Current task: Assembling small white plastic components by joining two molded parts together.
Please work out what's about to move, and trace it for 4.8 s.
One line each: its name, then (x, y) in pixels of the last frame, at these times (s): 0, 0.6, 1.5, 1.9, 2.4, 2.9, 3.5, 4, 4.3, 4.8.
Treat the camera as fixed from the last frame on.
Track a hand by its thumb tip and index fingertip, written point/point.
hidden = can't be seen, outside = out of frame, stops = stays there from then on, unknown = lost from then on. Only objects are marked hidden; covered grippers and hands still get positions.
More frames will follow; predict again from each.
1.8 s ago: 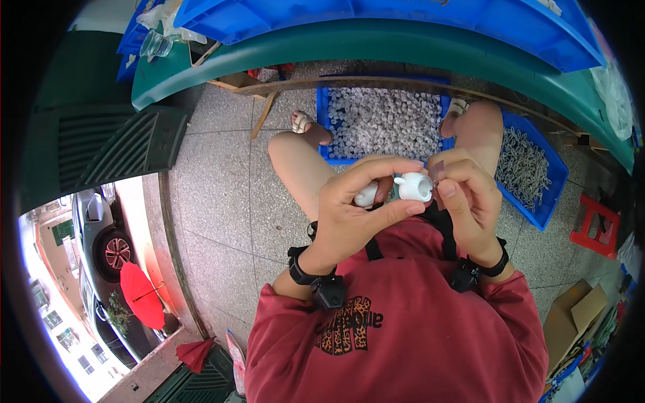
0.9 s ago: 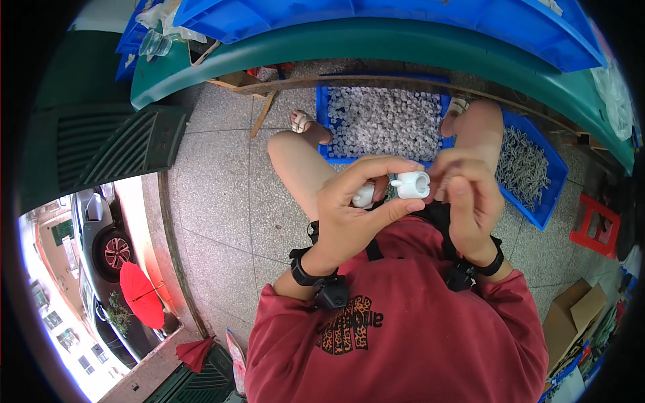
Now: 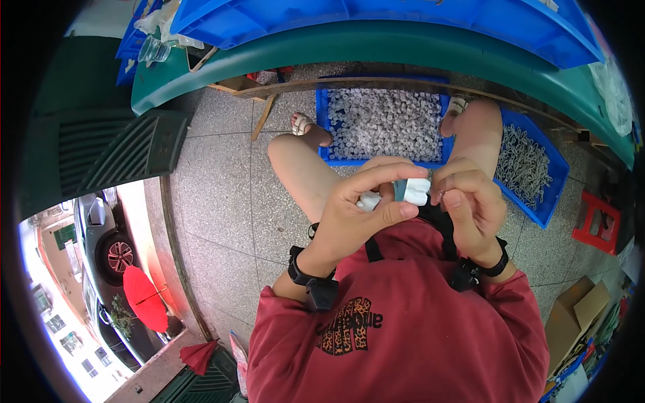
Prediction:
small metal blade: (443, 187) (428, 187) (442, 175) (452, 157) (445, 185) (431, 187) (454, 184) (432, 181) (427, 185) (450, 166)
white molded plastic part: (369, 200) (367, 202) (404, 173) (407, 169) (415, 182) (418, 194) (413, 183) (407, 191) (407, 194) (405, 166)
left hand: (415, 209)/(418, 174) (415, 210)/(418, 174) (417, 185)/(425, 146) (412, 185)/(418, 142) (414, 201)/(416, 156) (415, 210)/(419, 172) (405, 202)/(412, 173) (406, 214)/(398, 173) (406, 217)/(395, 177) (406, 190)/(393, 152)
right hand: (441, 196)/(440, 189) (432, 191)/(430, 186) (440, 187)/(429, 183) (452, 176)/(439, 171) (444, 189)/(435, 184) (435, 191)/(429, 187) (453, 193)/(443, 189) (431, 193)/(429, 187) (426, 195)/(425, 190) (458, 165)/(448, 164)

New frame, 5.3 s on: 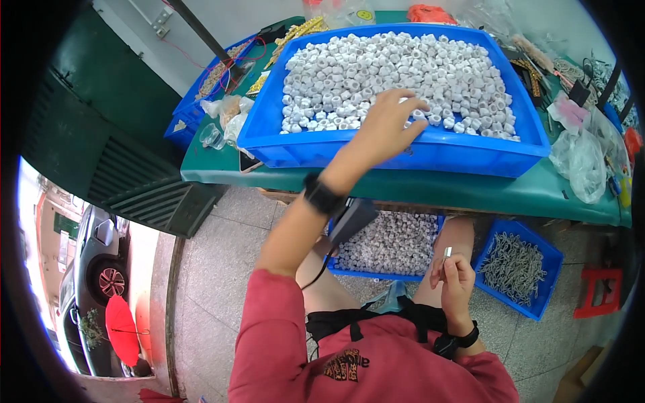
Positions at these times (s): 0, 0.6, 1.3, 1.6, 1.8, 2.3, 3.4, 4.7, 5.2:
small metal blade: (447, 253) (465, 259) (439, 254) (434, 255) (432, 256) (430, 256) hidden (381, 278) (383, 272)
handful of white plastic parts: hidden hidden (333, 101) (323, 93) (321, 93) (320, 92) (363, 257) (363, 297) (351, 283)
left hand: (421, 126)/(425, 110) (350, 123)/(344, 117) (355, 87)/(360, 89) (327, 66)/(342, 74) (324, 66)/(338, 74) (327, 70)/(328, 74) (364, 247)/(362, 239) (369, 279)/(385, 279) (373, 293)/(373, 271)
right hand: (450, 261)/(444, 269) (466, 266)/(460, 274) (441, 261)/(436, 269) (436, 262)/(431, 270) (434, 262)/(430, 271) (432, 262)/(428, 270) (367, 274)/(366, 275) (384, 278)/(383, 278) (385, 278)/(382, 282)

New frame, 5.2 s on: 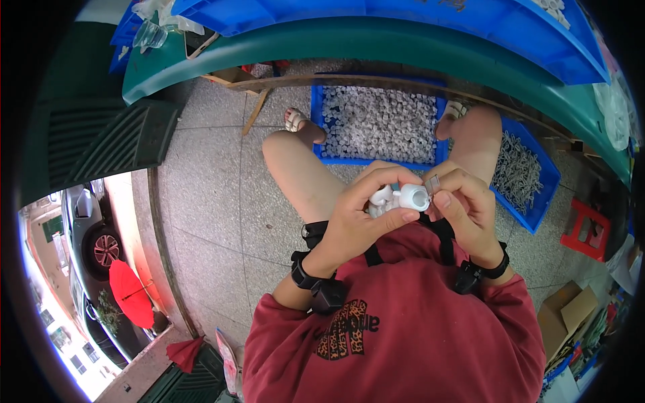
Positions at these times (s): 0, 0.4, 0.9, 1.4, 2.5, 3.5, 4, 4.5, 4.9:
small metal blade: (432, 184) (432, 184) (432, 181) (427, 186) (444, 188) (424, 192) (461, 164) (422, 171) (451, 162)
handful of white plastic parts: (381, 201) (380, 204) (380, 204) (378, 205) (390, 200) (385, 203) (376, 161) (387, 176) (376, 183)
white molded plastic part: (413, 197) (414, 198) (414, 197) (410, 196) (419, 196) (415, 199) (404, 151) hidden hidden
left hand: (416, 217)/(414, 182) (417, 218)/(412, 184) (418, 218)/(411, 183) (416, 216)/(409, 182) (417, 212)/(418, 189) (418, 215)/(413, 184) (401, 172)/(392, 137) (411, 180)/(414, 156) (407, 192)/(412, 170)
right hand: (438, 196)/(430, 199) (434, 195)/(431, 194) (435, 194)/(431, 191) (429, 193)/(427, 191) (447, 196)/(444, 192) (432, 195)/(431, 192) (460, 181)/(449, 179) (435, 180)/(425, 183) (450, 178)/(440, 180)

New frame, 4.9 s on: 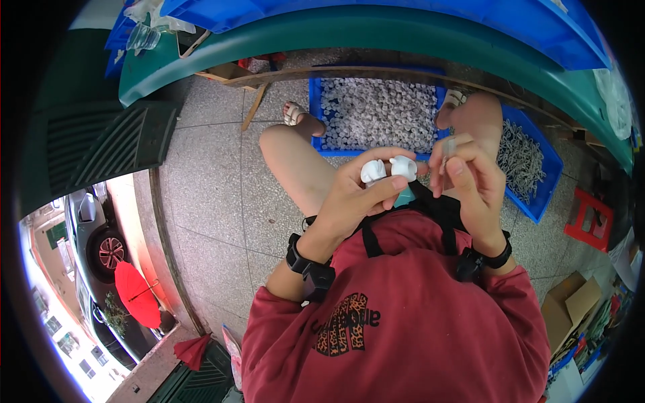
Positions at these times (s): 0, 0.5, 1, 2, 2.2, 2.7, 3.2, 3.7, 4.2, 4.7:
small metal blade: (448, 149) (426, 164) (426, 166) (461, 166) (468, 166) (433, 184) (428, 183) (450, 162) (444, 177) (428, 177)
handful of white plastic parts: (373, 172) (372, 185) (371, 187) (388, 218) (382, 191) (381, 193) (383, 193) (376, 148) (380, 185) (371, 194)
white molded plastic part: (403, 168) (406, 177) (406, 179) (414, 197) (415, 187) (417, 187) (417, 187) (397, 127) hidden hidden
white molded plastic part: hidden hidden hidden hidden hidden hidden hidden hidden (404, 178) (408, 190)
left hand: (405, 181)/(410, 158) (406, 195)/(410, 162) (407, 197)/(409, 162) (407, 190)/(422, 194) (416, 206)/(420, 178) (420, 207)/(418, 172) (420, 207)/(418, 171) (393, 156)/(385, 120) (413, 192)/(416, 158) (414, 209)/(411, 173)
right hand: (448, 165)/(438, 168) (430, 178)/(424, 177) (426, 178)/(424, 175) (430, 217)/(431, 208) (464, 183)/(455, 178) (435, 187)/(434, 184) (433, 188)/(434, 183) (448, 174)/(442, 172) (444, 188)/(435, 185) (429, 188)/(428, 185)

